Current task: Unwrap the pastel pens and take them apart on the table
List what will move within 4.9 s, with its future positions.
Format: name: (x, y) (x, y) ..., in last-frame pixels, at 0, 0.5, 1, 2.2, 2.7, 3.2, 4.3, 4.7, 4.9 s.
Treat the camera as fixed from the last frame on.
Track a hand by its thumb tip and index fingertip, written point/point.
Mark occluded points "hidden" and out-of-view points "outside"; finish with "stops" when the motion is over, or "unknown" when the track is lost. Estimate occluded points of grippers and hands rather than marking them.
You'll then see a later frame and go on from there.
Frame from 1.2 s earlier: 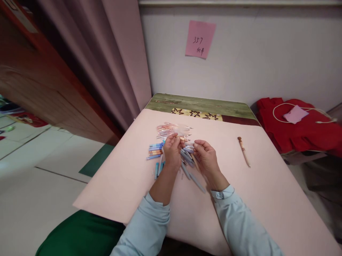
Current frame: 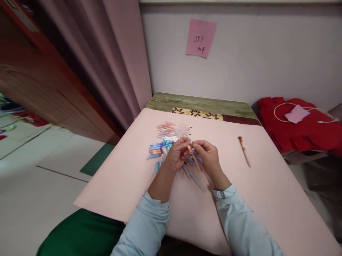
small peach pen grip piece: (190, 146) (189, 145) (191, 145) (187, 142) (188, 138) (189, 139) (199, 144) stops
left hand: (191, 142)/(189, 143) (189, 141)/(187, 141) (194, 143)/(191, 143) (187, 139)/(186, 139) (185, 139)/(185, 137) (189, 140)/(187, 139) (198, 144)/(197, 142) (200, 147)/(198, 145) (199, 146)/(200, 144)
right hand: (193, 145)/(193, 145) (197, 143)/(198, 142) (193, 145)/(194, 148) (191, 147)/(193, 150) (199, 145)/(202, 142) (199, 143)/(201, 144) (204, 140)/(204, 139) (203, 143)/(201, 141) (202, 143)/(200, 141)

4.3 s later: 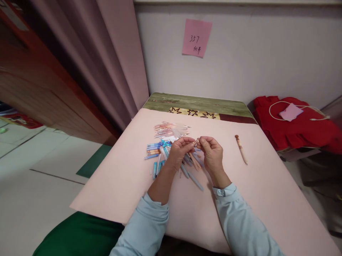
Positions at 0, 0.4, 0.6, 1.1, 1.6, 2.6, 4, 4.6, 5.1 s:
small peach pen grip piece: (196, 143) (195, 142) (195, 142) (191, 140) (193, 139) (162, 151) (185, 158) (188, 159) (184, 157)
left hand: (195, 144)/(194, 141) (197, 147)/(196, 144) (197, 146)/(197, 143) (194, 142)/(192, 140) (194, 143)/(193, 141) (165, 153)/(163, 149) (185, 161)/(186, 157) (187, 163)/(189, 159) (184, 161)/(184, 157)
right hand: (202, 139)/(201, 139) (200, 142)/(199, 140) (200, 142)/(197, 141) (204, 143)/(203, 133) (201, 144)/(198, 133) (188, 168)/(188, 168) (198, 155)/(197, 154) (193, 160)/(192, 158) (198, 159)/(196, 153)

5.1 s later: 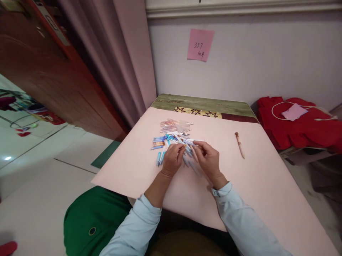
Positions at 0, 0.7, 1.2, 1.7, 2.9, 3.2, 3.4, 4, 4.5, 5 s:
small peach pen grip piece: (184, 146) (173, 143) (171, 143) (171, 143) (168, 140) (169, 140) (168, 141) (170, 142) stops
light blue pen barrel: hidden hidden hidden (194, 152) (200, 146) (205, 139) (211, 137) (196, 143) (194, 144) (195, 148)
left hand: (184, 150)/(185, 146) (175, 145)/(174, 141) (173, 144)/(172, 143) (173, 144)/(171, 142) (173, 143)/(170, 140) (174, 143)/(171, 141) (174, 142)/(170, 142) (173, 143)/(172, 142) (178, 145)/(177, 144) (176, 143)/(176, 143)
right hand: (196, 147)/(195, 143) (193, 158)/(198, 162) (197, 166)/(200, 168) (197, 158)/(199, 160) (202, 145)/(202, 151) (208, 140)/(205, 141) (211, 139)/(209, 139) (196, 145)/(196, 142) (196, 145)/(195, 144) (193, 149)/(191, 148)

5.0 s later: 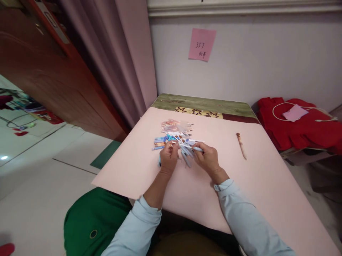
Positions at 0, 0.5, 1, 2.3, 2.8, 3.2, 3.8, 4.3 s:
right hand: (195, 149)/(193, 149) (203, 148)/(201, 149) (200, 154)/(198, 154) (196, 157)/(199, 158) (199, 155)/(200, 156) (201, 154)/(200, 153) (202, 155)/(200, 154) (199, 155)/(197, 154)

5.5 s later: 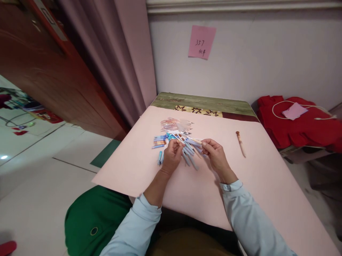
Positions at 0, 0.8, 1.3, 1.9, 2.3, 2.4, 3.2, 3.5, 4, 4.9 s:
pale pink pen barrel: (199, 144) (204, 144) (205, 144) (205, 144) (198, 147) (196, 147) (192, 150) (192, 150) (188, 149) (187, 150)
right hand: (203, 143)/(202, 145) (204, 145)/(204, 145) (205, 144)/(205, 145) (204, 145)/(205, 144) (199, 149)/(199, 146) (197, 150)/(198, 146) (192, 151)/(194, 151) (192, 151)/(193, 153) (194, 149)/(193, 157) (190, 152)/(190, 160)

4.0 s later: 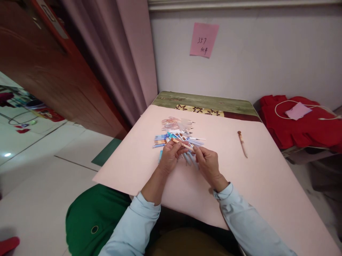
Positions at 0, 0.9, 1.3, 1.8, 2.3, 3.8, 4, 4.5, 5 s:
right hand: (195, 149)/(194, 157) (191, 151)/(191, 160) (190, 153)/(193, 154) (188, 154)/(192, 153) (188, 154)/(192, 153) (189, 154)/(191, 154) (187, 154)/(190, 156) (186, 155)/(187, 157) (191, 154)/(190, 158)

